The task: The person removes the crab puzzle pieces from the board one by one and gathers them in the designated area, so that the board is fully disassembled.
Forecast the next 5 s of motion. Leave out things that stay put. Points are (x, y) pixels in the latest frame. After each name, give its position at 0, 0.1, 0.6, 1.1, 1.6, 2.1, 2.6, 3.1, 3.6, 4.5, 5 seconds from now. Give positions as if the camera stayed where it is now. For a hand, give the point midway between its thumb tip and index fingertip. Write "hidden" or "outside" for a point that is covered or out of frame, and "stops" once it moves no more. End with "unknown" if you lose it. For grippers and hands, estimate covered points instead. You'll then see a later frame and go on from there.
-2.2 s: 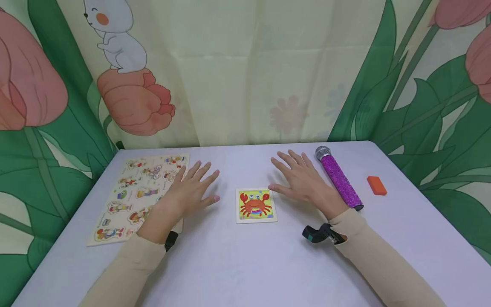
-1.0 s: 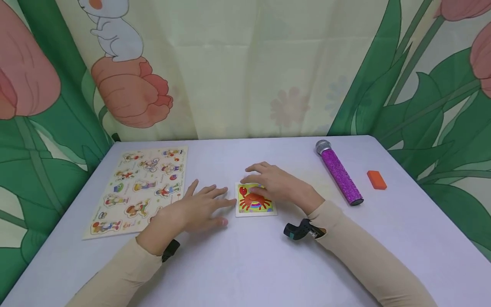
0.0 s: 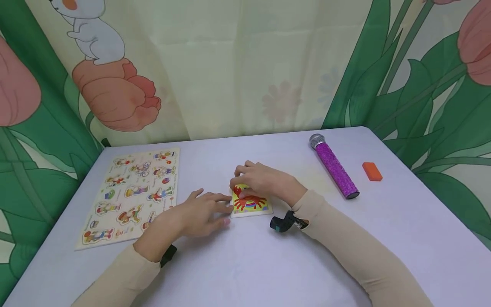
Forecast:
crab puzzle board: (251, 200) (251, 200) (252, 199) (251, 200) (252, 200) (252, 200) (245, 200) (232, 198) stops
puzzle piece with red crab claw: (238, 191) (238, 191) (237, 190) (239, 190) (246, 184) (240, 179) (258, 172) (264, 171) stops
right hand: (239, 196) (238, 196) (240, 196) (240, 195) (243, 192) (239, 182) (258, 173) (264, 174) stops

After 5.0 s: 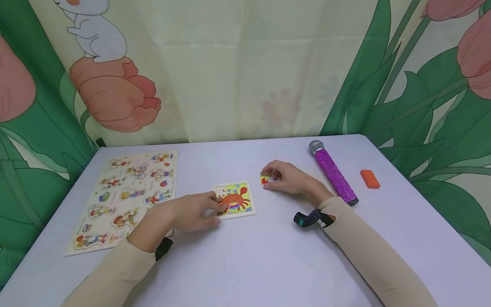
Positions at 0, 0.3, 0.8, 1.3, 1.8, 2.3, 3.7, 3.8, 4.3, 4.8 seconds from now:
puzzle piece with crab eyes: (232, 190) (232, 190) (232, 190) (232, 190) (231, 187) (228, 186) (232, 177) (235, 175) (252, 169) (265, 172)
right hand: (265, 181) (261, 178) (241, 188) (231, 188) (227, 195) (228, 195) (234, 183) (238, 181) (251, 174) (264, 176)

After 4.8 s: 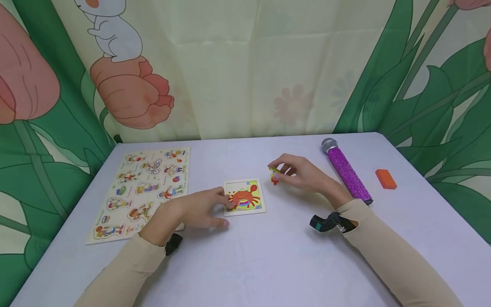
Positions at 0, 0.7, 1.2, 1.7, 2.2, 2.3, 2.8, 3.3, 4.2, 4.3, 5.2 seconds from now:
puzzle piece with crab eyes: (275, 170) (286, 171) (289, 174) (287, 177) (287, 178) (287, 178) (285, 177) hidden hidden hidden hidden
right hand: (275, 173) (286, 174) (288, 177) (288, 179) (283, 178) (281, 178) (277, 178) (271, 174) (255, 180) (256, 182) (253, 191)

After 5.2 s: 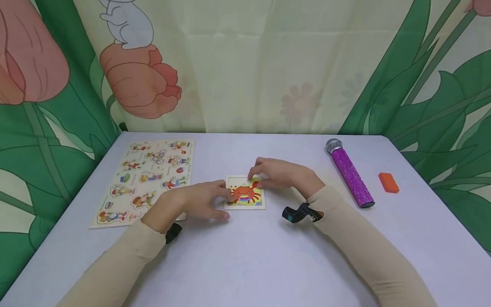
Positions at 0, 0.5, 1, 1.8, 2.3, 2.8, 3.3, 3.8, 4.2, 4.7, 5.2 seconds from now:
puzzle piece with round red crab claw: (255, 184) (257, 182) (259, 180) (268, 169) (278, 168) (286, 168) (298, 169) (305, 172) (310, 175) stops
right hand: (255, 186) (255, 187) (258, 186) (268, 173) (279, 172) (285, 170) (297, 173) (304, 173) (309, 177) stops

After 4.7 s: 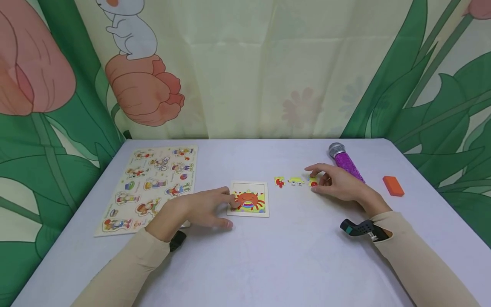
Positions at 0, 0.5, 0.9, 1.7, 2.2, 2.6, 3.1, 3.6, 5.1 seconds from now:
puzzle piece with crab legs: (239, 199) (239, 199) (239, 199) (239, 199) (239, 199) (239, 199) (246, 194) stops
left hand: (238, 221) (237, 219) (237, 218) (245, 222) (245, 224) (245, 225) (245, 225) (243, 224) (249, 228)
right hand: (313, 181) (312, 181) (306, 179) (277, 179) (261, 185) (253, 189) (247, 199) (245, 198) (242, 193)

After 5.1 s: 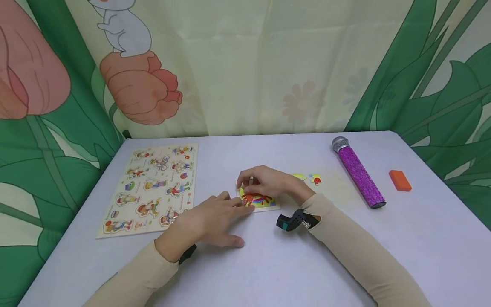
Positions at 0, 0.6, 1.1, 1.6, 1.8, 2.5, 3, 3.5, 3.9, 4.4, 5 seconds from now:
puzzle piece with crab legs: (245, 194) (246, 192) (251, 185) (264, 180) (268, 179) (283, 181) (291, 183) (289, 188) stops
right hand: (243, 191) (245, 193) (250, 190) (264, 182) (268, 181) (285, 184) (292, 185) (290, 190) stops

